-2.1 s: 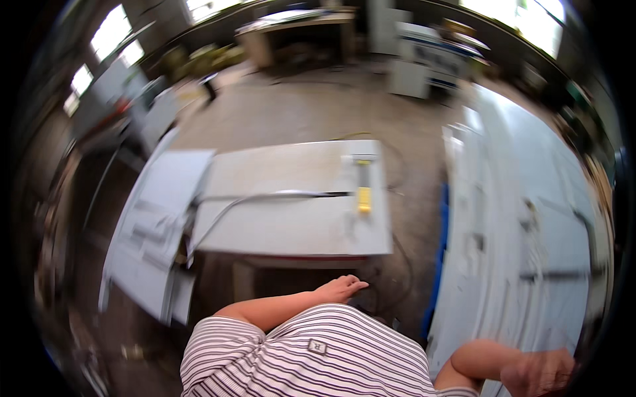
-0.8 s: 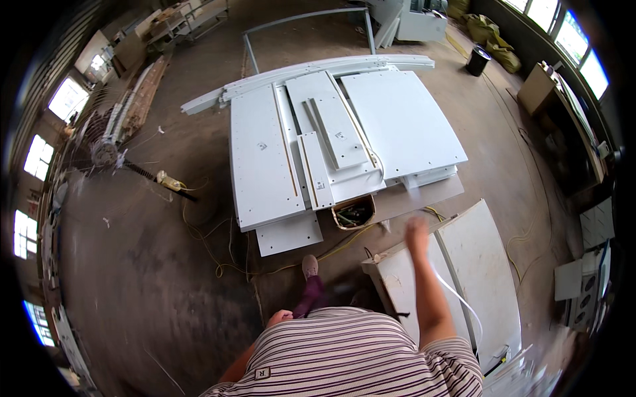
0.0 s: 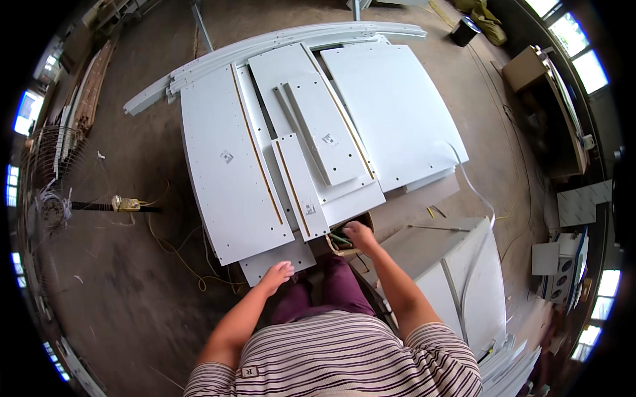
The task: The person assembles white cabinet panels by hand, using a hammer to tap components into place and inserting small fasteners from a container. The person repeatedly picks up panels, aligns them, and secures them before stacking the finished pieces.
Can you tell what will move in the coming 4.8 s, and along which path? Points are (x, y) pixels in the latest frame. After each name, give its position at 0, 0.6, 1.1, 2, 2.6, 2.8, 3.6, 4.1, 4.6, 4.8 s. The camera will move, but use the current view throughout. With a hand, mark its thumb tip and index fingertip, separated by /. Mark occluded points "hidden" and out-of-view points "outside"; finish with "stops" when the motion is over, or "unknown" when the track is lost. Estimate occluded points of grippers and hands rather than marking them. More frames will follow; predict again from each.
large white panel with groove: (303, 104) (303, 104) (303, 104) (303, 104) (317, 119) (316, 119) (326, 191) (382, 240) (469, 339) (467, 345)
narrow white grooved slats: (300, 187) (278, 168) (277, 161) stops
small white drilled boards: (322, 130) (325, 128) (316, 131) (399, 153) (421, 143) stops
left hand: (288, 264)/(291, 264) (270, 219)/(274, 224) (313, 191)/(311, 192) (343, 209)/(340, 208) (303, 213)/(303, 215) (301, 206)/(304, 212) (292, 296)/(293, 303) (297, 316)/(288, 322) (392, 339)/(377, 339) (397, 340)/(382, 342)
right hand: (345, 231)/(349, 228) (353, 181)/(365, 165) (340, 183)/(351, 166) (422, 169)/(414, 185) (368, 180)/(373, 175) (373, 169)/(378, 173) (386, 193)/(383, 205) (434, 250)/(418, 256) (456, 349)/(445, 349) (451, 357)/(440, 356)

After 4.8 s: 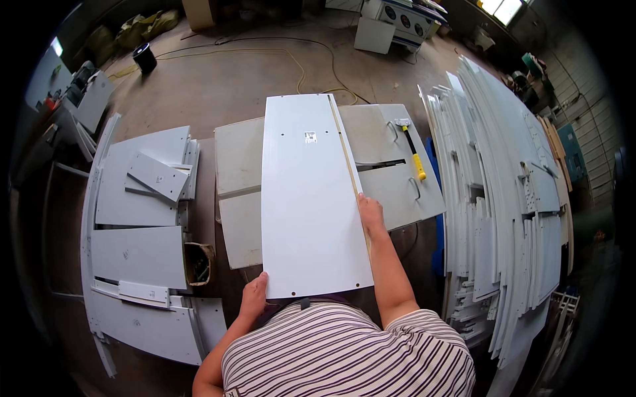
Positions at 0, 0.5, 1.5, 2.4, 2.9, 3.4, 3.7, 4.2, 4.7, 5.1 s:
large white panel with groove: (311, 189) (357, 176) (355, 175) (349, 172) stops
large plain white panel: (137, 256) (137, 256) (137, 256) (137, 256) (137, 256) (137, 256) (137, 256) (138, 254) (145, 270) (161, 282)
left hand: (265, 275)/(272, 285) (348, 285)/(343, 286) (340, 282)/(337, 282) (265, 304)/(267, 304) (248, 351)/(247, 352) (236, 323)/(241, 322) (196, 299)/(201, 297) (183, 284)/(193, 287) (190, 322)/(201, 329) (188, 329)/(198, 321)
right hand: (362, 195)/(360, 207) (395, 208)/(397, 214) (211, 245)/(204, 238) (365, 181)/(367, 170) (409, 175)/(413, 167) (294, 243)/(290, 236) (287, 276)/(285, 273) (256, 261)/(257, 261) (195, 240)/(207, 247) (194, 255)/(214, 258)

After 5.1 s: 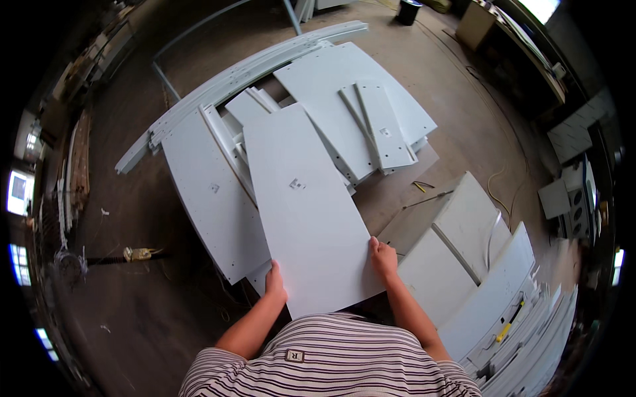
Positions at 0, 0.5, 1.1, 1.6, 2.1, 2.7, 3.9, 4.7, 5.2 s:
large plain white panel: (305, 208) (409, 242) (486, 311) (480, 308) (485, 309) (483, 312) (483, 312) (484, 310) (485, 305)
yellow and black scraper: (511, 321) (511, 321) (511, 321) (511, 321) (509, 321) (464, 365) (430, 373) (465, 335) (488, 304)
left hand: (273, 261)/(285, 261) (331, 275)/(340, 276) (444, 302)/(438, 309) (411, 324)/(407, 323) (414, 329)/(411, 325) (394, 350)/(392, 345) (369, 332)/(367, 333) (408, 344)/(403, 342) (401, 343)/(399, 339)
right hand: (372, 238)/(375, 253) (433, 302)/(422, 310) (458, 362)/(446, 363) (475, 359)/(477, 359) (493, 335)/(499, 332) (437, 384)/(447, 375) (403, 390)/(417, 379) (446, 350)/(456, 340) (475, 318)/(481, 310)

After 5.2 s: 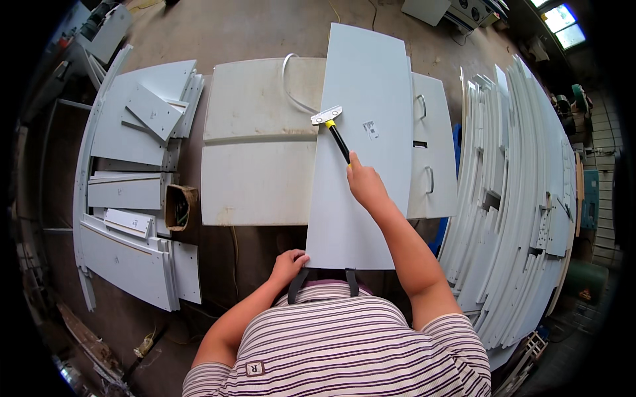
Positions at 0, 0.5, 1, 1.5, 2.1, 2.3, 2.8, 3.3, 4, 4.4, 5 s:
large white panel with groove: (410, 109) (410, 109) (410, 109) (410, 109) (410, 109) (410, 109) (410, 109) (410, 109) (410, 109) (409, 125) hidden
large plain white panel: (362, 145) (363, 139) (362, 131) (361, 146) (361, 155) (361, 154) (360, 151) (354, 146) (348, 145) (355, 146) (380, 168)
yellow and black scraper: (341, 145) (344, 86) (350, 38) (400, 215) (386, 301) (392, 288) (404, 234) (409, 150) (442, 126) (449, 143) (449, 143)
left hand: (305, 257)/(303, 254) (306, 261)/(302, 257) (304, 263)/(301, 260) (302, 245)/(295, 251) (303, 236)/(298, 239) (303, 239)/(298, 242) (301, 241)/(299, 242) (294, 243)/(288, 242) (292, 239)/(292, 230) (310, 196)/(302, 186) (333, 212)/(327, 216)
right hand: (349, 171)/(355, 156) (350, 103)/(351, 102) (351, 49)/(352, 47) (393, 249)/(404, 228) (366, 321)/(383, 308) (371, 308)/(389, 294) (385, 260)/(401, 242) (397, 173)/(408, 157) (435, 144)/(442, 139) (393, 229)/(387, 239) (416, 256)/(406, 254)

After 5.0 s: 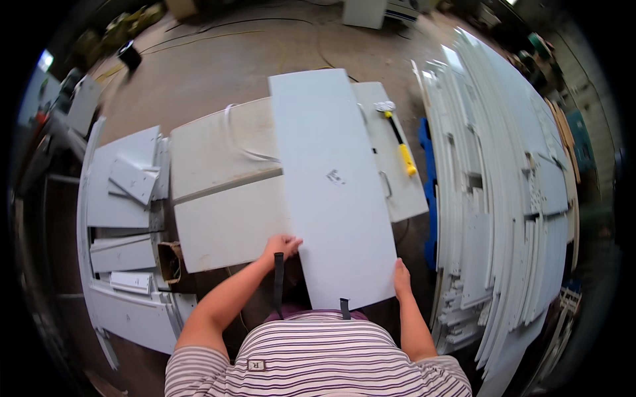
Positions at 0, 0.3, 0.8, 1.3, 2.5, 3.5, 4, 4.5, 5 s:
white plastic strapping band: (232, 138) (229, 139) (286, 129) (325, 145) (310, 152) (331, 157) (326, 158) (328, 160) (329, 152)
left hand: (299, 240)/(296, 245) (239, 149)/(238, 154) (256, 158)/(264, 173) (237, 138)/(243, 145) (231, 172)/(225, 159) (316, 295)/(320, 299) (329, 300)/(330, 301) (332, 299)/(332, 299) (325, 304)/(327, 303)
right hand: (399, 260)/(391, 261) (400, 260)/(392, 261) (394, 250)/(398, 241) (389, 126)/(389, 132) (391, 220)/(396, 218) (398, 268)/(397, 265) (403, 258)/(393, 258) (398, 256)/(386, 258) (410, 269)/(405, 272)

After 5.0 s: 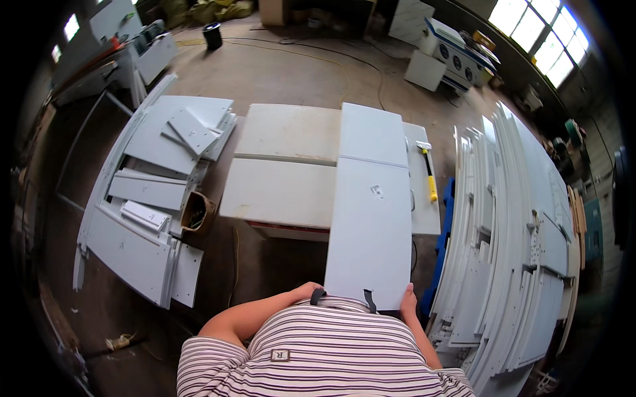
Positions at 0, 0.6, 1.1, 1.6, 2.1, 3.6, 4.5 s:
large plain white panel: (372, 198) (366, 163) (368, 140) stops
white plastic strapping band: (374, 161) (368, 124) (365, 107) stops
white plastic strapping band: hidden (277, 147) (277, 147) (255, 157) (265, 108) (401, 116) (395, 126)
left hand: (324, 295)/(326, 296) (315, 242)/(313, 248) (306, 182)/(304, 187) (236, 157)/(231, 170) (247, 115)/(252, 115) (345, 60)/(334, 52) (336, 71)/(327, 64)
right hand: (411, 284)/(404, 290) (402, 236)/(396, 245) (395, 221)/(404, 207) (403, 226)/(413, 211) (389, 184)/(391, 176) (403, 168)/(404, 165) (400, 173)/(399, 170)

